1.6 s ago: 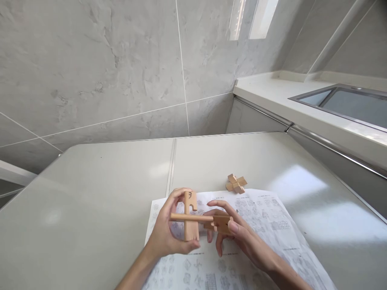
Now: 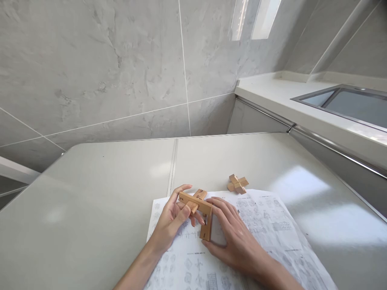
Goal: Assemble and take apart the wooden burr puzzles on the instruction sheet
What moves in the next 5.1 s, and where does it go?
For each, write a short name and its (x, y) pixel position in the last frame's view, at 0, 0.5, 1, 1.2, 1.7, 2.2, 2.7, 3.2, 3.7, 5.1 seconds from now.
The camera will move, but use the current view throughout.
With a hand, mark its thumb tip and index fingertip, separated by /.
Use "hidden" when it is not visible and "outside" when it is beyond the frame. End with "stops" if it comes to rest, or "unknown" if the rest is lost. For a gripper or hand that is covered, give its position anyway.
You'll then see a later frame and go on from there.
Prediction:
flat wooden puzzle piece with T-shaped notch (marked 1): (206, 227) (207, 226) (206, 226) (208, 209) stops
flat wooden puzzle piece with closed slot (marked 2): (195, 202) (196, 202) (197, 203) (199, 207) (209, 227) (208, 232) (204, 228) (203, 227) (202, 229) (197, 221)
flat wooden puzzle piece with side notch (marked 3): (197, 201) (197, 200) (199, 201) (200, 205) (210, 224) (212, 224) (213, 219) (212, 219) (211, 220) (211, 216)
left hand: (190, 206)/(192, 187) (190, 204)/(194, 194) (190, 205)/(197, 193) (190, 209)/(199, 198) (201, 231)/(210, 216) (205, 234)/(206, 222) (203, 224)/(205, 219) (201, 221)/(204, 218) (199, 224)/(204, 212) (196, 212)/(199, 211)
right hand: (210, 237)/(203, 208) (208, 236)/(202, 212) (206, 236)/(202, 208) (213, 224)/(208, 206) (218, 209)/(218, 226) (219, 208)/(220, 222) (222, 204)/(220, 217) stops

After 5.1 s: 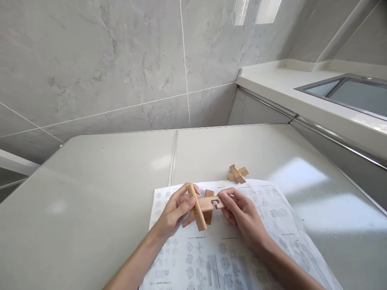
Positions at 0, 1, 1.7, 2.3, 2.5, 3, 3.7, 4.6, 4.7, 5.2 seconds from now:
flat wooden puzzle piece with T-shaped notch (marked 1): (208, 211) (208, 211) (208, 211) (208, 211) (208, 211) (209, 205) (207, 211) (206, 215) (206, 215) (195, 203)
flat wooden puzzle piece with closed slot (marked 2): (197, 207) (190, 203) (196, 208) (201, 208) (202, 205) (202, 210) (201, 215) (201, 217) (201, 217) (190, 205)
flat wooden puzzle piece with side notch (marked 3): (210, 203) (218, 194) (216, 216) (216, 214) (215, 212) (214, 209) (214, 213) (214, 214) (213, 214) (202, 200)
left hand: (196, 199)/(199, 198) (186, 191)/(189, 197) (195, 191)/(199, 188) (201, 194)/(203, 191) (206, 200)/(205, 190) (220, 230)/(216, 191) (221, 238)/(219, 193) (221, 242)/(219, 194) (221, 243)/(218, 194) (208, 219)/(204, 187)
right hand: (222, 193)/(220, 203) (227, 187)/(226, 198) (222, 195)/(222, 207) (219, 197)/(215, 197) (218, 197)/(215, 197) (218, 198)/(214, 196) stops

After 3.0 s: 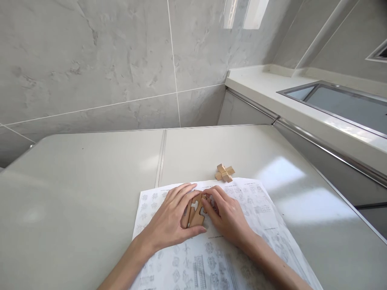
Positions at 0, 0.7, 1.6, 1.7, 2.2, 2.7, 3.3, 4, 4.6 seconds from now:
flat wooden puzzle piece with T-shaped notch (marked 1): (192, 209) (190, 215) (190, 219) (190, 219) (180, 207) (161, 191) (156, 187) stops
flat wooden puzzle piece with closed slot (marked 2): (185, 214) (184, 219) (184, 221) (184, 221) (174, 209) (155, 194) (147, 192) stops
flat wooden puzzle piece with side notch (marked 3): (198, 213) (198, 217) (198, 217) (197, 218) (186, 203) (167, 188) (166, 184) stops
small pale notched wooden bar: (224, 173) (224, 173) (224, 173) (224, 173) (224, 173) (224, 173) (224, 173) (224, 173) (200, 192)
small pale notched wooden bar: (226, 172) (226, 172) (226, 172) (226, 172) (226, 172) (226, 172) (226, 172) (226, 172) (202, 189)
small pale notched wooden bar: (223, 174) (223, 174) (223, 174) (223, 174) (223, 174) (223, 174) (223, 174) (223, 174) (201, 196)
left hand: (207, 233)/(203, 193) (207, 241)/(206, 194) (207, 244)/(206, 195) (208, 245)/(205, 196) (195, 221)/(192, 189) (175, 198)/(170, 175) (186, 205)/(187, 190) (199, 218)/(196, 225) (200, 216)/(188, 209)
right hand: (205, 199)/(202, 197) (206, 199)/(202, 198) (206, 201)/(202, 196) (205, 201)/(202, 197) (206, 202)/(203, 196) (207, 201)/(202, 196) (208, 197)/(205, 195) (219, 185)/(218, 172) (212, 192)/(206, 202)

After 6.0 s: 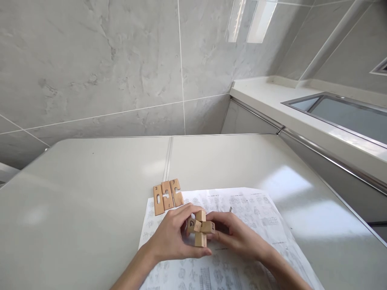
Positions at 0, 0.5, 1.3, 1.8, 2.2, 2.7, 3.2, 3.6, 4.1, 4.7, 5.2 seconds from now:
small pale notched wooden bar: (208, 227) (206, 220) (207, 227) (210, 246) (210, 246) (210, 246) (210, 246) (209, 247) (212, 227) (211, 213) (201, 199)
small pale notched wooden bar: (195, 225) (195, 215) (194, 211) (198, 213) (199, 216) (206, 204) (204, 211) (204, 210) (194, 195) stops
small pale notched wooden bar: (201, 230) (199, 227) (195, 220) (198, 224) (199, 225) (198, 213) (197, 215) (197, 216) (186, 195) (185, 193) (187, 198)
left hand: (215, 259)/(207, 221) (214, 244)/(200, 220) (211, 232)/(199, 215) (213, 239)/(203, 215) (213, 241)/(203, 213) (208, 224)/(199, 199) (204, 222)/(199, 201) (206, 219)/(200, 199) (194, 207)/(197, 196) (198, 215)/(199, 206) (198, 207)/(195, 199)
right hand: (203, 234)/(203, 236) (208, 223)/(203, 222) (210, 219)/(204, 214) (209, 224)/(202, 216) (208, 220)/(207, 224) (212, 211)/(216, 216) (209, 216)/(217, 223) (206, 251)/(214, 251) (210, 225)/(216, 231) (213, 209)/(212, 203) (214, 212)/(206, 206)

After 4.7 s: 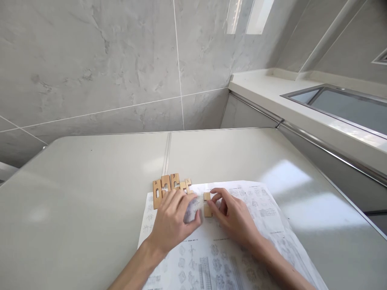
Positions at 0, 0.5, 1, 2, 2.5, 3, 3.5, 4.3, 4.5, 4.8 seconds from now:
small pale notched wooden bar: (207, 205) (198, 192) (193, 188) hidden hidden hidden (193, 189) stops
small pale notched wooden bar: (183, 187) (185, 192) (181, 183) hidden hidden (169, 205) (181, 197) (181, 192) stops
left hand: (196, 208)/(197, 199) (196, 200)/(193, 192) (196, 204)/(196, 198) (188, 191)/(188, 218) unknown
right hand: (210, 202)/(210, 197) (211, 205)/(204, 199) (210, 209)/(198, 197) (210, 210)/(203, 214) unknown

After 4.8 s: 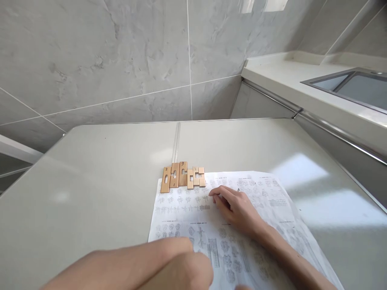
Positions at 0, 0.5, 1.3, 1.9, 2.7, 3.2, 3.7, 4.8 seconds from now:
flat wooden puzzle piece with T-shaped notch (marked 1): (174, 175) (174, 175) (174, 177) (176, 186) (229, 188) (233, 181) (239, 175) (251, 213)
flat wooden puzzle piece with closed slot (marked 2): (166, 180) (166, 180) (168, 180) (168, 191) (218, 182) (219, 180) (220, 182) (217, 180)
flat wooden puzzle piece with side notch (marked 3): (183, 173) (183, 173) (182, 176) (187, 183) (237, 190) (242, 185) (242, 180) (231, 193)

